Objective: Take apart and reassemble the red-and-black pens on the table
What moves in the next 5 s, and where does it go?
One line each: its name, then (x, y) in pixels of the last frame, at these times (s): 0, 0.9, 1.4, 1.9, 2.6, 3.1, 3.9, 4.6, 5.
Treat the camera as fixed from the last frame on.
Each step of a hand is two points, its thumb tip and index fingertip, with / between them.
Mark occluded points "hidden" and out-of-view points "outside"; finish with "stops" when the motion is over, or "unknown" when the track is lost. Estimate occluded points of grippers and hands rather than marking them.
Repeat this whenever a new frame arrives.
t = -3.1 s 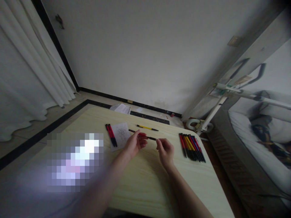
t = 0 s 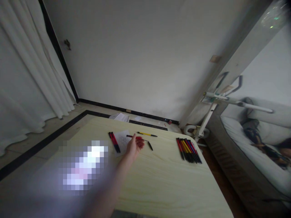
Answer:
left hand: (137, 134)/(141, 138) (138, 134)/(141, 137) (140, 135)/(143, 138) (138, 134)/(140, 137) (144, 136)/(146, 140) (148, 140)/(145, 147) (148, 140)/(147, 145) (148, 140)/(150, 142) (148, 139)/(149, 142)

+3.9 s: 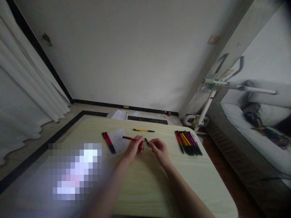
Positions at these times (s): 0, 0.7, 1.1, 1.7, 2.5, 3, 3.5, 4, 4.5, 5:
red pen barrel with black clicker: (131, 139) (132, 139) (131, 139) (128, 137) (132, 138) (136, 141) (135, 144) (136, 145) (135, 143) (132, 142)
thin ink refill: (145, 141) (146, 141) (145, 141) (141, 136) (143, 140) hidden hidden hidden hidden (147, 142)
left hand: (143, 138)/(142, 143) (143, 138)/(146, 140) (143, 138)/(145, 140) (136, 134)/(138, 134) (139, 136)/(136, 141) (147, 141)/(143, 145) (146, 140)/(145, 148) (142, 137)/(143, 151) (143, 138)/(142, 150) (142, 137)/(140, 148)

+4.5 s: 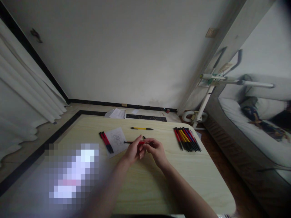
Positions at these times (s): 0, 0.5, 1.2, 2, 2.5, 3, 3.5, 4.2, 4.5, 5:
red pen barrel with black clicker: (133, 142) (130, 141) (131, 142) (131, 142) (133, 139) (135, 135) (126, 133) (129, 133) (131, 134) (132, 136)
thin ink refill: hidden (144, 140) (147, 142) (148, 144) (149, 144) (148, 142) (143, 140) (151, 138) (151, 138) (149, 140)
left hand: (141, 136)/(140, 149) (139, 136)/(137, 147) (141, 137)/(138, 148) (141, 137)/(141, 146) (143, 137)/(141, 142) (141, 135)/(141, 138) (131, 131)/(132, 135) (133, 133)/(134, 136) (135, 133)/(135, 136) (132, 132)/(135, 139)
right hand: (145, 145)/(145, 142) (148, 143)/(149, 141) (147, 145)/(148, 143) (148, 146)/(146, 146) (148, 145)/(146, 145) (149, 143)/(147, 143) (149, 143)/(147, 143) (155, 140)/(153, 141) stops

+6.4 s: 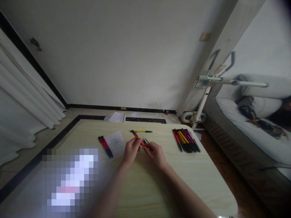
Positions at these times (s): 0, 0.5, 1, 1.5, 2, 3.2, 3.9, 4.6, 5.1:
red pen barrel with black clicker: (139, 139) (138, 140) (134, 137) (136, 138) (136, 138) (139, 141) (132, 137) (137, 138) (137, 137)
left hand: (141, 139)/(143, 142) (140, 139)/(142, 142) (137, 137)/(139, 140) (138, 138)/(140, 141) (138, 137)/(140, 141) (143, 143)/(142, 145) (132, 135)/(135, 135) (136, 137)/(139, 133) (138, 137)/(137, 136)
right hand: (145, 148)/(144, 148) (145, 148)/(144, 147) (147, 147)/(146, 146) (153, 144)/(152, 145) (152, 146)/(151, 145) (154, 146)/(153, 146) stops

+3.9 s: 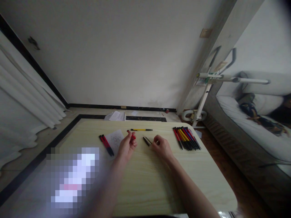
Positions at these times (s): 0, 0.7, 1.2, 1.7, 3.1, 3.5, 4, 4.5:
left hand: (132, 134)/(135, 133) (137, 136)/(139, 132) (138, 136)/(137, 134) (133, 135)/(134, 134) stops

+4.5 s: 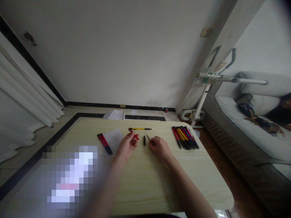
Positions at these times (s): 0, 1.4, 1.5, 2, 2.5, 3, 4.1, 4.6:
red pen barrel with black clicker: (134, 135) (138, 136) (138, 136) (141, 137) (131, 132) (133, 133) stops
thin ink refill: (149, 140) (149, 139) (149, 139) (149, 139) (150, 141) (148, 140) (154, 144) (149, 136)
left hand: (134, 134)/(135, 134) (138, 136)/(138, 135) (139, 136)/(139, 136) (141, 138)/(142, 137) (129, 134)/(131, 132) (131, 134)/(133, 132) stops
right hand: (152, 145)/(149, 144) (149, 143)/(147, 142) (149, 142)/(147, 142) (147, 144)/(147, 141) (154, 138)/(152, 139) (152, 143)/(152, 144) (156, 146)/(156, 148) (149, 137)/(148, 138)

